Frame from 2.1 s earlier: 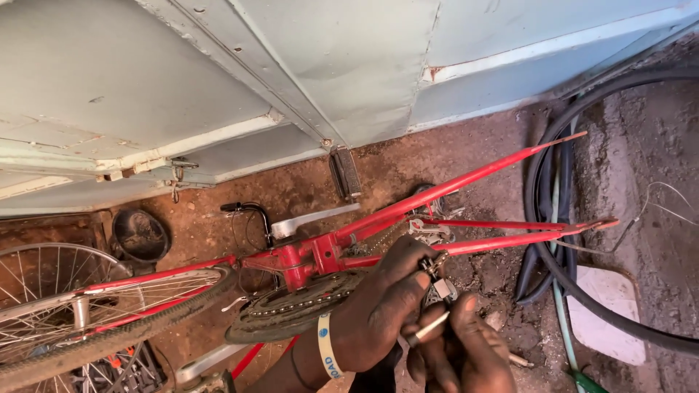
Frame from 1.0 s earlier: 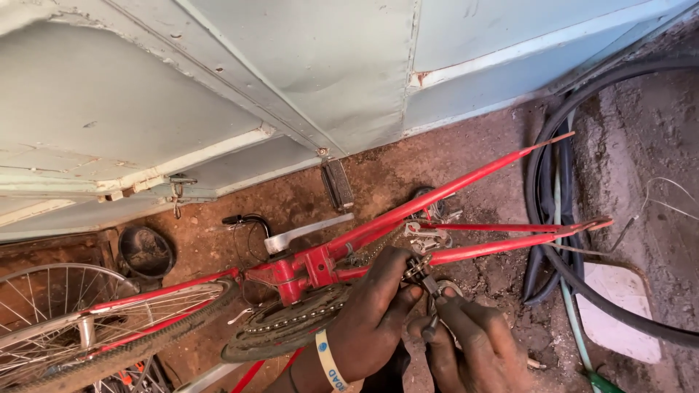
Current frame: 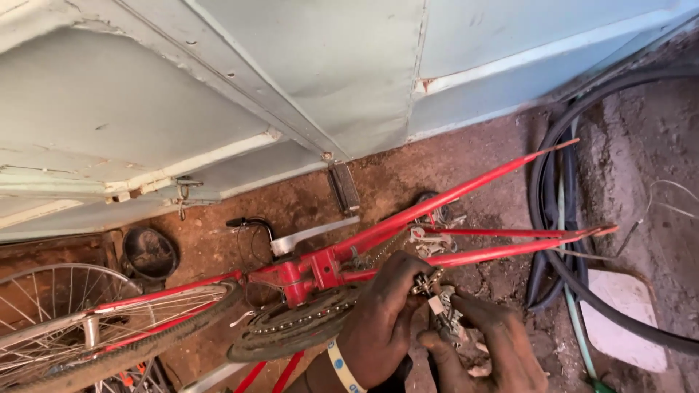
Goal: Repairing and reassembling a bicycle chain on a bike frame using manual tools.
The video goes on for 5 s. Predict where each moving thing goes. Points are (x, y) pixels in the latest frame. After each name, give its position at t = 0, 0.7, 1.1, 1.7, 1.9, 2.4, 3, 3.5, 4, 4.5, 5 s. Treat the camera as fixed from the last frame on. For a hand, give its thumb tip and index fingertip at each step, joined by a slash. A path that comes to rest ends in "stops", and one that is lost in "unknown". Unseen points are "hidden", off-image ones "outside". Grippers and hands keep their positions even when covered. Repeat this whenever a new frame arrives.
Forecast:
metal chain breaker tool: (435, 303) (437, 309) (438, 298) (434, 314) (432, 309) (439, 320) (428, 301) (440, 321) (433, 309) (433, 309) (433, 302)
left hand: (406, 302)/(432, 271) (413, 307)/(432, 282) (404, 299)/(433, 270) (413, 307)/(429, 284) (401, 303)/(429, 279) (412, 300)/(430, 290) (406, 296)/(426, 275) (418, 309)/(431, 290) (405, 301)/(424, 278) (399, 306)/(427, 283) (406, 296)/(423, 274)
right hand: (425, 325)/(452, 298) (469, 332)/(438, 330) (446, 328)/(451, 308) (434, 345)/(450, 317) (443, 328)/(442, 317) (460, 317)/(426, 345) (423, 336)/(446, 311) (462, 313)/(443, 353) (431, 334)/(446, 311) (460, 321)/(463, 312) (432, 323)/(441, 312)

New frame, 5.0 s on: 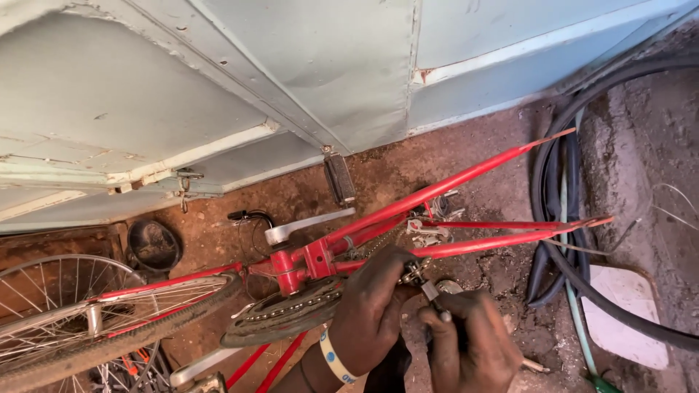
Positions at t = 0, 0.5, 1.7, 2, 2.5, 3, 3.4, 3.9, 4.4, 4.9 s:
metal chain breaker tool: (429, 290) (430, 309) (426, 305) (429, 298) (428, 315) (429, 304) (431, 303) (426, 306) (427, 292) (431, 294)
left hand: (403, 285)/(420, 263) (401, 292)/(423, 273) (396, 289)/(417, 269) (400, 293)/(418, 270) (397, 298)/(421, 281) (402, 294)/(421, 273) (389, 302)/(421, 273) (401, 294)/(421, 275) (398, 298)/(418, 265) (400, 295)/(421, 270)
right hand: (428, 310)/(438, 301) (451, 318)/(429, 318) (439, 336)/(448, 302) (438, 313)/(428, 309) (434, 325)/(423, 342) (441, 331)/(450, 299) (427, 331)/(434, 306) (445, 320)/(437, 284) (440, 316)/(444, 285) (409, 330)/(413, 303)

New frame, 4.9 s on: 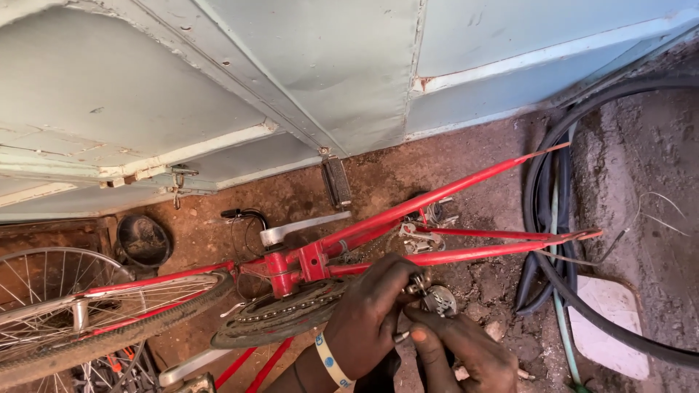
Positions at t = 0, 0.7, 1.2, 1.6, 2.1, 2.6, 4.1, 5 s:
left hand: (396, 300)/(418, 275) (407, 296)/(414, 287) (411, 295)/(418, 293) (409, 295)/(429, 285) (414, 298)/(431, 282) (408, 295)/(432, 280) (398, 300)/(429, 279) (417, 303)/(427, 280)
right hand: (405, 334)/(409, 308) (444, 307)/(459, 328) (448, 301)/(435, 287) (430, 328)/(412, 345) (459, 304)/(441, 315) (425, 320)/(446, 334) (421, 328)/(460, 338) (419, 321)/(428, 320)

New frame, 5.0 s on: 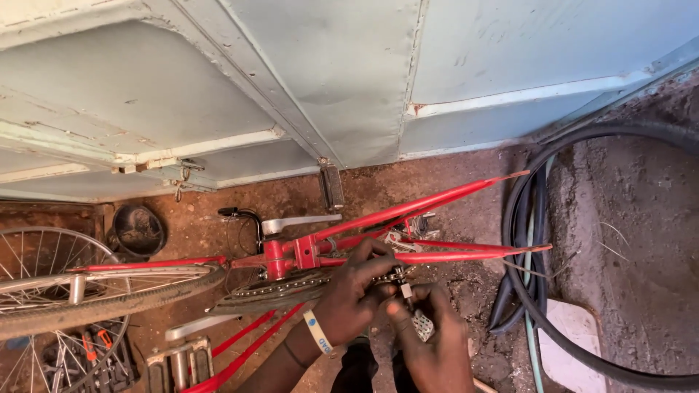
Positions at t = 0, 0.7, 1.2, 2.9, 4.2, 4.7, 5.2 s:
metal chain breaker tool: (405, 290) (387, 294) (414, 313) (546, 315) hidden hidden (457, 289)
bicycle chain: (306, 285) (295, 287) (349, 289) (181, 316) hidden hidden hidden
left hand: (392, 284)/(403, 268) (385, 272)/(382, 289) (331, 298)/(328, 312) outside unknown
right hand: (393, 302)/(401, 303) (388, 301)/(384, 310) (383, 307)/(399, 300) (543, 322)/(535, 301) (381, 255)/(387, 242) (396, 267)/(393, 267) (464, 283)/(450, 283)

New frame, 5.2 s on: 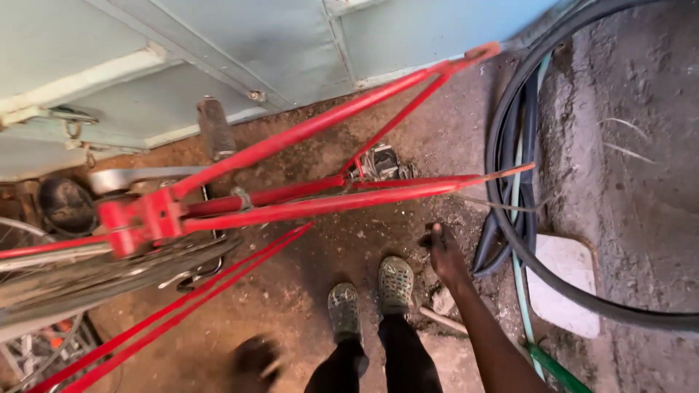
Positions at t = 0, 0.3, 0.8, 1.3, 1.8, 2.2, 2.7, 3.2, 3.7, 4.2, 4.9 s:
metal chain breaker tool: (430, 238) (435, 233) (457, 247) (486, 267) (530, 297) outside hidden hidden hidden hidden hidden
silver rear derailleur: hidden hidden (412, 206) (444, 228) (503, 267) outside hidden hidden hidden hidden hidden
left hand: (319, 342)/(302, 318) (411, 200)/(391, 189) (412, 210)/(400, 201) (380, 231)/(377, 223) (402, 276)/(396, 267) outside unknown
right hand: (437, 230)/(423, 232) (440, 213)/(431, 221) (436, 194)/(436, 193) (427, 206)/(431, 207) (519, 284)/(525, 267) outside unknown

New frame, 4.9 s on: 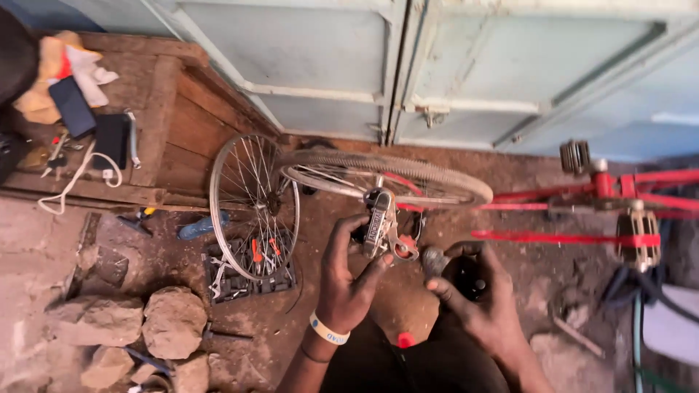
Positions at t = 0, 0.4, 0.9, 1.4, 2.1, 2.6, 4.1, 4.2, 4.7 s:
metal chain breaker tool: (467, 278) (458, 296) (490, 294) (422, 283) (407, 269) (397, 262) (398, 260) stops
silver rear derailleur: (383, 226) (411, 259) (459, 288) (393, 269) (375, 256) (384, 251) stops
left hand: (392, 252)/(374, 219) (415, 284)/(397, 249) (467, 311)/(450, 279) (398, 280)/(390, 274) (375, 261)/(373, 260) (372, 252)/(377, 247) (384, 252)/(381, 249) (387, 252)/(378, 245) (391, 256)/(384, 247)
right hand: (428, 280)/(449, 259) (461, 276)/(456, 268) (473, 288)/(459, 277) (410, 269)/(406, 261) (401, 251)/(402, 253) (392, 253)/(388, 250) (393, 255)/(391, 250) (392, 254)/(391, 249) (403, 243)/(401, 238)

